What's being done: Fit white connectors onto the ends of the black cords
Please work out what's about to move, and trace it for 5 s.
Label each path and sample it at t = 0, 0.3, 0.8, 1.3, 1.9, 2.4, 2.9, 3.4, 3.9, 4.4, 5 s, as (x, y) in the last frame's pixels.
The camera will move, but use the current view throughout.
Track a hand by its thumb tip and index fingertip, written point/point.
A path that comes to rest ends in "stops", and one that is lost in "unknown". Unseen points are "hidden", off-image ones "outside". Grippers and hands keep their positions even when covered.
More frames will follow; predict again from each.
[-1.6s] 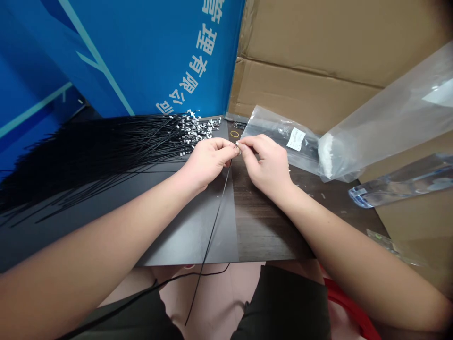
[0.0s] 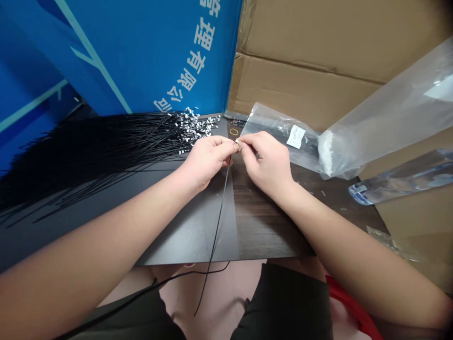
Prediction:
small white connector: hidden hidden hidden hidden hidden hidden (278, 155) (242, 144) (237, 143) stops
left hand: (241, 148)/(233, 156) (240, 147)/(232, 156) (241, 147)/(234, 154) (245, 148)/(238, 155) (189, 101)/(188, 99) (261, 180)/(255, 183) (254, 161)/(247, 166) (247, 143)/(244, 151) (241, 144)/(240, 150) (239, 147)/(240, 147) (240, 148)/(241, 148)
right hand: (245, 145)/(236, 148) (246, 145)/(236, 148) (245, 145)/(236, 148) (246, 142)/(239, 146) (293, 112)/(286, 116) (281, 159)/(287, 159) (281, 158)/(282, 160) (242, 148)/(242, 149) (241, 123)/(239, 125) (242, 121)/(241, 121) (240, 119)/(238, 122)

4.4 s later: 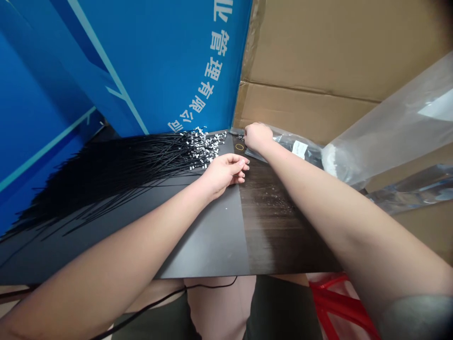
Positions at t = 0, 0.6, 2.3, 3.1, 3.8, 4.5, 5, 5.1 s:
thin black cord: hidden (241, 137) (387, 118) (266, 223) (265, 225) (268, 218) stops
small white connector: (244, 161) (245, 161) (227, 146) (245, 158) stops
left hand: (246, 163)/(248, 164) (247, 164)/(248, 164) (229, 149)/(229, 149) (250, 159)/(245, 159) stops
right hand: (248, 137)/(246, 137) (246, 136)/(244, 137) (367, 49)/(365, 55) (244, 165)/(248, 167) (245, 164)/(248, 165) (245, 164)/(249, 163) (244, 161)/(249, 163) (244, 160)/(249, 163)

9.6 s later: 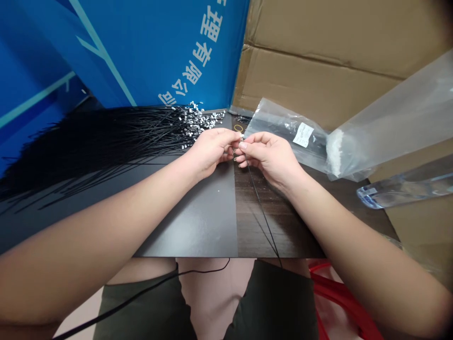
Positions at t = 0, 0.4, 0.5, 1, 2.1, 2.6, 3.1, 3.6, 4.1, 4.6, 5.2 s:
right hand: (235, 145)/(245, 144) (237, 145)/(247, 143) (237, 143)/(248, 143) (237, 142)/(248, 143) (236, 142)/(248, 143) (237, 143)/(249, 143) (236, 143)/(250, 143) (235, 146)/(252, 143) (237, 143)/(257, 139) (236, 143)/(252, 140) (239, 148)/(244, 149)

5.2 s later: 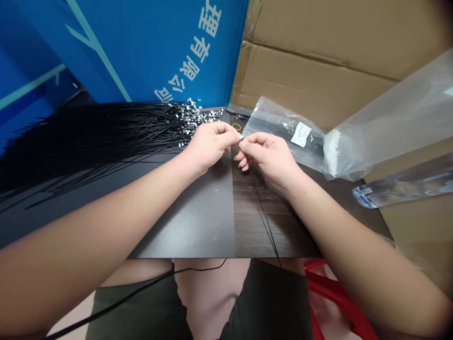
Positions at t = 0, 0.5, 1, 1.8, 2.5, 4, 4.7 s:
thin black cord: (263, 206) (261, 206) (252, 203) (253, 232) (232, 237) (217, 238) (212, 233)
left hand: (238, 140)/(235, 143) (238, 140)/(235, 143) (244, 140)/(237, 145) (241, 145)/(239, 148) (240, 143)/(239, 148) (238, 145)/(238, 149) (247, 145)/(241, 151)
right hand: (238, 146)/(242, 147) (238, 142)/(241, 144) (245, 140)/(242, 141) (245, 138)/(244, 141) stops

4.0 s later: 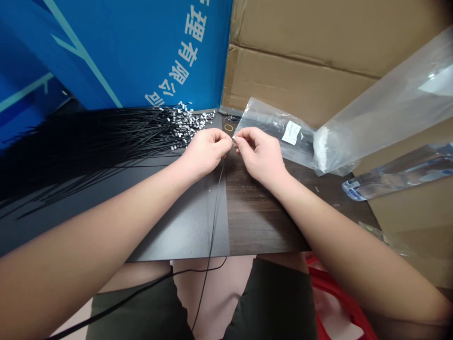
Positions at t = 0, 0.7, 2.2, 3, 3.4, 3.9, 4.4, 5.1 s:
thin black cord: (212, 238) (207, 233) (202, 225) (204, 226) (205, 226) (205, 225) (205, 225) hidden
left hand: (229, 146)/(229, 150) (237, 145)/(232, 151) (235, 146)/(230, 152) (235, 145)/(230, 149) (234, 144)/(232, 149) (235, 144)/(232, 148) (238, 142)/(234, 146) (165, 89)/(166, 95)
right hand: (238, 140)/(234, 143) (238, 138)/(236, 141) (237, 139)/(235, 142) (238, 138)/(235, 140) (238, 138)/(235, 141) (238, 139)/(235, 142) (240, 135)/(237, 138) (280, 122)/(281, 128)

